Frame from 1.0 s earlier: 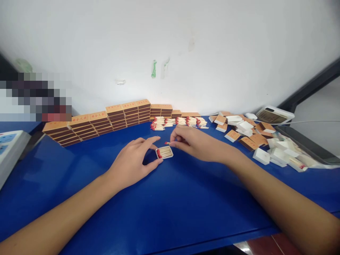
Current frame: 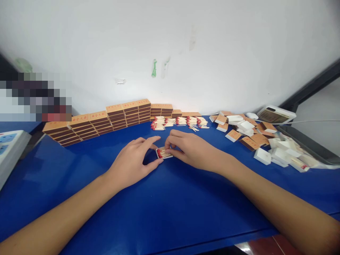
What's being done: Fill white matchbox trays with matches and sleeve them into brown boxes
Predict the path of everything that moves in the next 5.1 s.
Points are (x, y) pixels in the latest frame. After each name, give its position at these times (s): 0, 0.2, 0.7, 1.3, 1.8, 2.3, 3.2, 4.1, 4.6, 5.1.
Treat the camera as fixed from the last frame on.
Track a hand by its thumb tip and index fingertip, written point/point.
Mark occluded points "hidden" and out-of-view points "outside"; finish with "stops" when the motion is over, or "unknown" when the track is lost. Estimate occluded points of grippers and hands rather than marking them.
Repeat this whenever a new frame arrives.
white matchbox tray: (164, 153) (164, 153) (164, 153) (165, 152) (165, 153) (165, 151) (163, 141) (164, 147) (160, 148) hidden
brown matchbox sleeve: (214, 118) (214, 118) (214, 118) hidden hidden (202, 114) (175, 135) (170, 144) (167, 146) (88, 104)
left hand: (161, 159)/(161, 138) (162, 159)/(162, 138) (161, 159)/(162, 138) (161, 158)/(164, 150) (160, 158)/(164, 151) (159, 157)/(161, 142) (158, 149)/(158, 139) (164, 156)/(163, 137) (161, 153)/(164, 138) (88, 106)/(73, 102)
right hand: (167, 150)/(168, 151) (168, 152)/(168, 154) (170, 149)/(170, 151) (206, 115)/(207, 117) (214, 110)/(214, 111) (196, 112)/(204, 112) (175, 131)/(181, 140) (176, 139)/(165, 133) (177, 139)/(164, 135) (188, 125)/(179, 133)

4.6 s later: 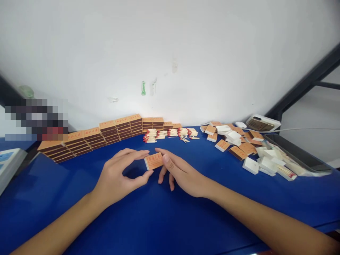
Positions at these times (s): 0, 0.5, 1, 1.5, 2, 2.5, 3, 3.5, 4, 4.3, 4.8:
brown matchbox sleeve: (155, 161) (83, 124) (90, 129) stops
white matchbox tray: (223, 128) (223, 128) (223, 128) (223, 128) (223, 128) (223, 130) (163, 165) (160, 169) (160, 169) (156, 173) (156, 172)
left hand: (149, 168)/(151, 154) (82, 127)/(70, 123) (89, 134)/(79, 117) (95, 132)/(82, 113) (137, 160)/(141, 158) (141, 164)/(144, 161) (147, 173)/(151, 163) (153, 180)/(156, 159) (154, 184)/(160, 170) (153, 184)/(152, 179) (151, 180)/(155, 163)
right hand: (163, 155)/(155, 148) (174, 140)/(168, 146) (175, 138)/(176, 147) (179, 134)/(184, 145) (230, 124)/(232, 127) (223, 133)/(230, 136) (175, 166)/(170, 168) (164, 179)/(161, 166) (187, 139)/(190, 141) (189, 140)/(189, 142) (186, 140)/(186, 143)

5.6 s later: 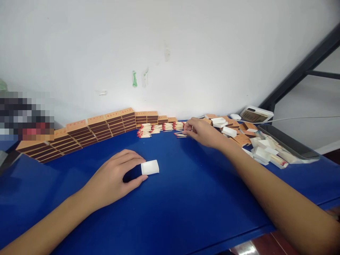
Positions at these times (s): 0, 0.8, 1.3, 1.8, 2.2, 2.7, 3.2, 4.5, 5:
pinch of red-tipped matches: (181, 136) (180, 137) (180, 138) (152, 163) (151, 168) (151, 171) (151, 171) hidden hidden
pinch of red-tipped matches: hidden hidden hidden (180, 134) (180, 134) (180, 134) (179, 135) (150, 168) hidden
right hand: (186, 132)/(187, 134) (184, 135)/(185, 138) (183, 137)/(184, 139) (157, 161)/(158, 162) (154, 166)/(156, 167) (184, 134)/(186, 136) (183, 134)/(183, 136) (155, 166)/(158, 164) (180, 133)/(180, 133)

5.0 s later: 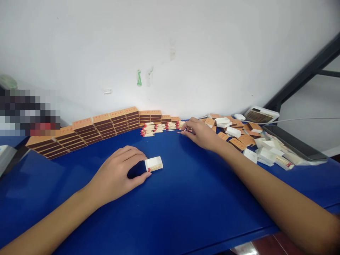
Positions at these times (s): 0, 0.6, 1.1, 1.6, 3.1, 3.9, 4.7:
pinch of red-tipped matches: (193, 131) (193, 131) (194, 132) (193, 132) (154, 165) (155, 168) hidden
right hand: (183, 132)/(183, 132) (194, 130)/(197, 133) (195, 130)/(194, 132) (194, 131)/(194, 133) (157, 162)/(160, 162) (160, 163)/(160, 164) (195, 129)/(195, 129)

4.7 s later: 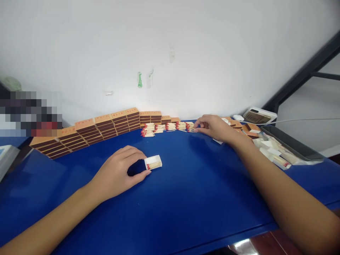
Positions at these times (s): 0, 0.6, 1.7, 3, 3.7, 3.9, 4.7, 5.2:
pinch of red-tipped matches: (194, 129) (193, 130) (154, 163) hidden hidden hidden hidden hidden
pinch of red-tipped matches: hidden hidden hidden (190, 130) (169, 143) (153, 164) hidden hidden
right hand: (194, 129)/(194, 130) (194, 130)/(193, 131) (157, 159)/(160, 161) (192, 129)/(192, 130) (171, 142)/(171, 144) (156, 160)/(158, 162) (186, 129)/(188, 131) (186, 129)/(185, 132)

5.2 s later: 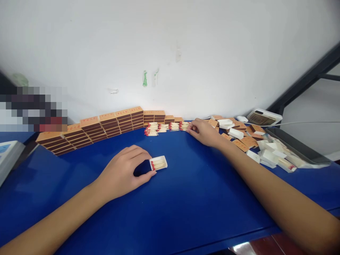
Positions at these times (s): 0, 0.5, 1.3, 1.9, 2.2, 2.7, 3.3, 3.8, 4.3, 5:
pinch of red-tipped matches: (186, 130) (183, 134) (159, 162) hidden hidden hidden hidden hidden hidden hidden
pinch of red-tipped matches: hidden hidden (185, 135) (184, 135) (182, 133) (178, 133) (158, 162) hidden hidden hidden
right hand: (189, 130)/(189, 132) (187, 132)/(188, 135) (161, 159)/(164, 159) (188, 133)/(187, 135) (186, 130)/(185, 133) (181, 133)/(181, 135) (161, 158)/(161, 160) (178, 132)/(175, 132) (177, 133)/(173, 133) (176, 135)/(176, 136)

